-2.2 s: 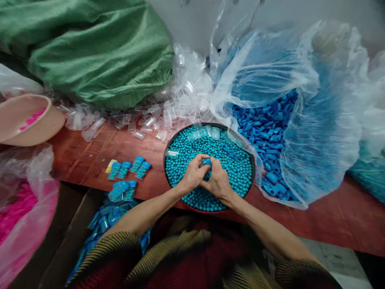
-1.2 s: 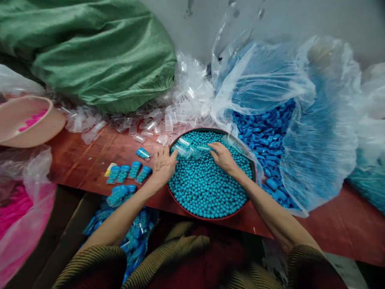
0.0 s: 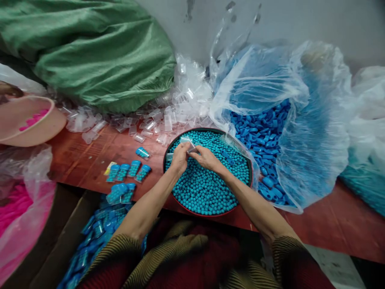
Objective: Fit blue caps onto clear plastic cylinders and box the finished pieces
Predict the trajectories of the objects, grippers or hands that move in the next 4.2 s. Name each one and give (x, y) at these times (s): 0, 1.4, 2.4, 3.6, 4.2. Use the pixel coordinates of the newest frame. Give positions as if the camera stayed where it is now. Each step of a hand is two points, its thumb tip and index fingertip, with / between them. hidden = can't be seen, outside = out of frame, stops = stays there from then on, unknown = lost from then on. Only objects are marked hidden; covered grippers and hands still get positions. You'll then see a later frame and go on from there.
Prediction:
clear plastic cylinder: hidden hidden (199, 150) (199, 150) (200, 168)
left hand: (191, 142)/(191, 145) (180, 164)/(176, 160) (196, 180)/(190, 164) (197, 179)/(199, 169) (197, 180)/(199, 165)
right hand: (190, 153)/(190, 155) (187, 159)/(186, 154) (200, 166)/(196, 156) (200, 158)/(198, 154) (201, 159)/(195, 162)

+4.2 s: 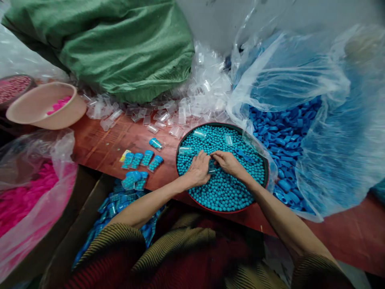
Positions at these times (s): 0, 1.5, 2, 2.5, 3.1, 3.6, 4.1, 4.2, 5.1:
clear plastic cylinder: (229, 140) (229, 140) (229, 140) (227, 142) (218, 154) hidden hidden hidden hidden
clear plastic cylinder: (185, 150) (184, 150) (211, 163) hidden hidden hidden hidden hidden hidden
clear plastic cylinder: (212, 163) (208, 169) (209, 170) (209, 166) (209, 167) hidden hidden hidden hidden
left hand: (208, 175)/(211, 160) (204, 178)/(205, 163) (206, 177)/(211, 157) (207, 179)/(211, 150) (210, 179)/(211, 155) (214, 177)/(215, 149) (215, 175)/(216, 148) (215, 175)/(216, 150) (197, 170)/(198, 147)
right hand: (214, 155)/(208, 156) (184, 153)/(184, 147) (212, 159)/(205, 159) (224, 137)/(227, 134) (215, 151)/(215, 149) (209, 148)/(207, 149) (210, 156)/(211, 145) (204, 158)/(208, 144) (207, 174)/(202, 165)

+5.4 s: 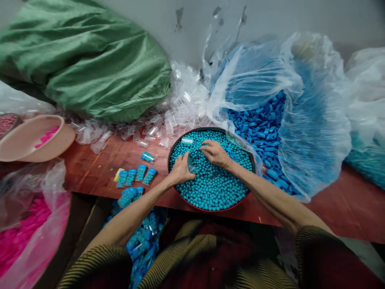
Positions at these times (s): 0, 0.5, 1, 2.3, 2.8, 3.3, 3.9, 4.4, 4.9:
clear plastic cylinder: hidden hidden hidden (197, 166) (200, 167) (202, 165) (203, 165) (200, 168) (201, 174)
handful of blue caps: hidden hidden hidden (254, 119) (245, 136) (227, 143) (227, 152) stops
left hand: (193, 176)/(187, 153) (198, 174)/(192, 150) (207, 167)/(194, 147) (199, 169)/(197, 161) (203, 169)/(203, 163) (205, 167)/(208, 161) (206, 167)/(208, 162) (204, 170)/(204, 167) (206, 171)/(203, 170)
right hand: (202, 153)/(198, 150) (201, 133)/(202, 140) (204, 135)/(199, 141) (249, 115)/(251, 115) (240, 122)/(238, 125) (232, 135)/(226, 133) (217, 159)/(218, 158) (222, 167)/(220, 165) (219, 164)/(217, 162)

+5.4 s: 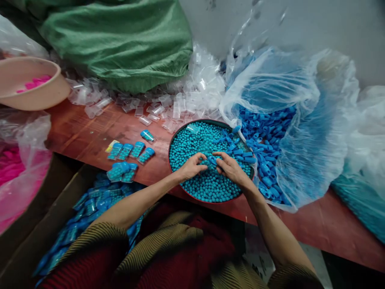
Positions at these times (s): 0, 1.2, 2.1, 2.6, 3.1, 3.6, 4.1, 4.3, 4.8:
clear plastic cylinder: (205, 163) (203, 163) (203, 172) (173, 158) (146, 166) stops
blue plastic cap: (212, 161) (206, 161) (204, 164) (179, 157) (151, 171) stops
blue plastic cap: hidden hidden hidden hidden hidden (221, 152) (207, 154) (208, 156) (208, 158)
left hand: (209, 168)/(206, 162) (208, 164)/(208, 157) (209, 168)/(209, 161) (180, 161)/(180, 152) (200, 157)/(200, 151) (203, 155)/(204, 153) (207, 160)/(208, 151) (207, 162)/(209, 150) (209, 162)/(212, 151)
right hand: (215, 159)/(210, 158) (216, 162)/(217, 154) (196, 178)/(205, 157) (209, 171)/(209, 162) (220, 161)/(217, 156) (220, 155)/(216, 151) (213, 154)/(211, 156) (214, 154)/(212, 157) (214, 159)/(213, 161)

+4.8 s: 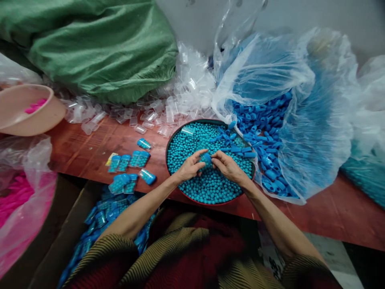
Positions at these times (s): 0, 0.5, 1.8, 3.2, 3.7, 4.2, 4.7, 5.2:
clear plastic cylinder: (203, 161) (203, 162) (205, 164) (145, 167) stops
clear plastic cylinder: hidden hidden hidden hidden hidden (199, 150) (203, 157) (202, 159)
blue plastic cap: (206, 158) (208, 159) (207, 160) (153, 164) stops
blue plastic cap: hidden hidden hidden hidden hidden (220, 148) (207, 153) (206, 156)
left hand: (207, 163)/(208, 151) (207, 164)/(210, 151) (209, 167)/(208, 151) (206, 157)/(204, 149) (205, 154)/(203, 150) (202, 152)/(200, 149) (208, 158)/(208, 151) (208, 159)/(207, 153)
right hand: (212, 159)/(211, 161) (212, 161)/(209, 159) (206, 163)/(205, 152) (227, 154)/(225, 156) (228, 145)/(228, 147) (218, 151)/(219, 145) (213, 154)/(207, 152) (210, 161)/(206, 161)

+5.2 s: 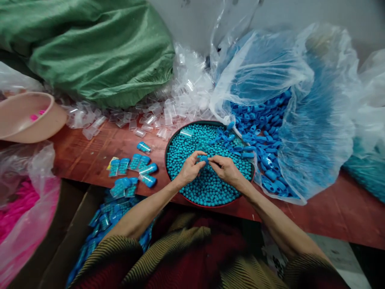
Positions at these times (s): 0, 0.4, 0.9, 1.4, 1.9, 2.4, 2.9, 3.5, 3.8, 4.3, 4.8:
clear plastic cylinder: (201, 161) (201, 162) (202, 166) (179, 164) (143, 164) stops
clear plastic cylinder: hidden hidden hidden hidden hidden hidden hidden (199, 152) (199, 156) (202, 159) (202, 161)
blue plastic cap: (205, 159) (205, 161) (203, 161) (184, 162) (146, 160) stops
blue plastic cap: hidden hidden hidden hidden hidden hidden hidden (215, 153) (205, 154) (206, 156) (206, 156)
left hand: (206, 162)/(206, 156) (206, 165)/(207, 155) (207, 165)/(207, 159) (182, 166)/(184, 159) (198, 154)/(200, 148) (204, 154)/(204, 147) (206, 155)/(205, 150) (200, 155)/(201, 152) (202, 157)/(204, 154) (206, 159)/(207, 152) (209, 161)/(209, 150)
right hand: (209, 164)/(204, 164) (211, 161)/(207, 150) (196, 176)/(203, 159) (193, 177)/(196, 161) (210, 144)/(211, 147) (218, 157)/(214, 152) (226, 154)/(227, 153) (217, 154)/(215, 152) (209, 159)/(206, 154) (211, 158)/(208, 157) (212, 159)/(209, 160)

